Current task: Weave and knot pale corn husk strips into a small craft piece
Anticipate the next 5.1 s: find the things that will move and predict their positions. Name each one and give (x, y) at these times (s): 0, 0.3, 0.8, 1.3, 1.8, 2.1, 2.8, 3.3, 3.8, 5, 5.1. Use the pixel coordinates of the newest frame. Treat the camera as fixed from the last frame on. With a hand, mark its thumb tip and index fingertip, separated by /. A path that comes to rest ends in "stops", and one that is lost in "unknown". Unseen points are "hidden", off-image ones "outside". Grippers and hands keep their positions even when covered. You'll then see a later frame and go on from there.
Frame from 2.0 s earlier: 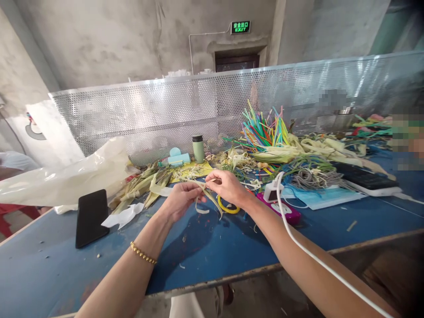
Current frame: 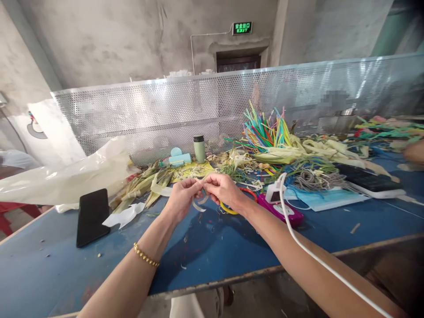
left hand: (205, 183)/(203, 189) (205, 183)/(201, 191) (206, 183)/(201, 192) (204, 184)/(203, 187) (206, 184)/(202, 191) (207, 185)/(202, 190) (205, 188)/(205, 189) (210, 188)/(210, 189) (211, 192)/(208, 195) (206, 185)/(204, 191) (209, 189)/(208, 194)
right hand: (203, 186)/(206, 190) (202, 187)/(204, 192) (203, 187)/(206, 190) (202, 177)/(205, 183) (202, 179)/(204, 183) (203, 179)/(205, 182) (219, 164)/(220, 170) (204, 181)/(208, 186) (203, 185)/(210, 190) (210, 170)/(211, 180) (206, 176)/(208, 183)

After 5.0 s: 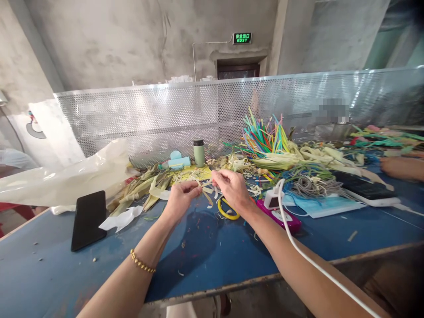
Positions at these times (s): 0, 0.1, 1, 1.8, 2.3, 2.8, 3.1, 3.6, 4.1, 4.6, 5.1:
pale woven corn husk strips: (205, 188) (204, 189) (206, 196) (203, 194) (197, 200) (192, 192) (194, 196) stops
left hand: (205, 189)/(203, 195) (207, 193)/(206, 199) (209, 205)/(208, 208) (203, 199)/(204, 190) (184, 189)/(186, 187) (196, 196)/(194, 202) (197, 195)/(195, 200) (199, 198)/(197, 201) (199, 200)/(195, 202) (196, 199)/(197, 200) (197, 198)/(195, 204)
right hand: (209, 174)/(210, 184) (205, 180)/(207, 187) (205, 193)/(209, 198) (200, 195)/(208, 200) (196, 201)/(202, 204) (190, 191)/(197, 193) (191, 193)/(198, 196) (191, 193)/(198, 197) (192, 192)/(198, 197) stops

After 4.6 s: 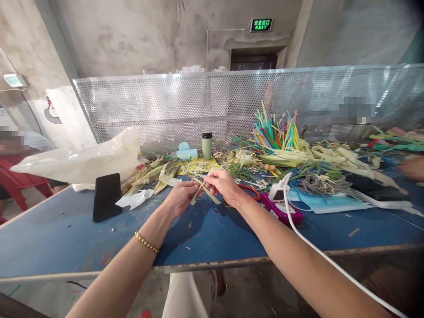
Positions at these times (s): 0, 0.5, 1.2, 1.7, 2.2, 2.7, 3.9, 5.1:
left hand: (204, 187)/(205, 188) (206, 186)/(203, 191) (207, 187)/(204, 192) (207, 188)/(205, 192) (199, 178)/(197, 183) (200, 179)/(197, 184) (209, 191)/(206, 195) (208, 187)/(203, 194)

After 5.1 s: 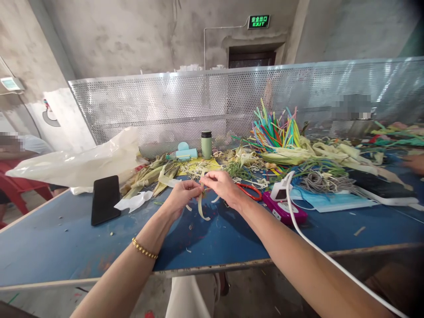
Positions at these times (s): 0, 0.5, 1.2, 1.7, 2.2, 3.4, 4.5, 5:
left hand: (207, 188)/(203, 194) (200, 180)/(201, 185) (206, 192)/(204, 196) (208, 194)/(203, 198) (206, 189)/(200, 192) (197, 182)/(191, 186) (205, 186)/(203, 189) (199, 181)/(196, 185)
right hand: (201, 180)/(205, 186) (200, 179)/(208, 186) (202, 182)/(202, 186) (204, 173)/(205, 173) (201, 178)/(201, 178) (202, 190)/(202, 194) (195, 178)/(199, 180) (199, 178)/(196, 179)

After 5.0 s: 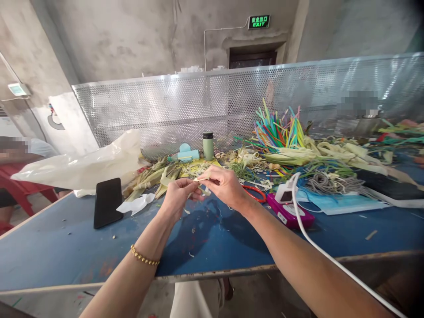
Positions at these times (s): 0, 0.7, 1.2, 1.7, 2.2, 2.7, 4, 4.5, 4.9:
right hand: (201, 180)/(198, 181) (203, 186)/(199, 191) (205, 186)/(199, 191) (203, 181)/(203, 186) (201, 187)/(203, 190) (202, 180)/(202, 182) (202, 184)/(203, 186) (200, 183)/(203, 186) (197, 190)/(200, 191)

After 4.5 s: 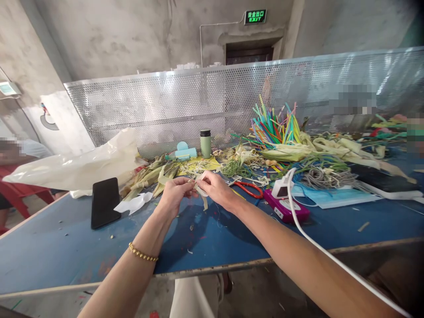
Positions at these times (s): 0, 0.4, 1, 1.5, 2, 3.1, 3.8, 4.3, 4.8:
right hand: (198, 180)/(200, 184) (195, 188)/(198, 189) (193, 191)/(196, 195) (191, 190)/(199, 198) (201, 188)/(201, 190) (199, 179)/(203, 183) (192, 187)/(200, 191) (194, 186)/(200, 190) (193, 190)/(200, 194)

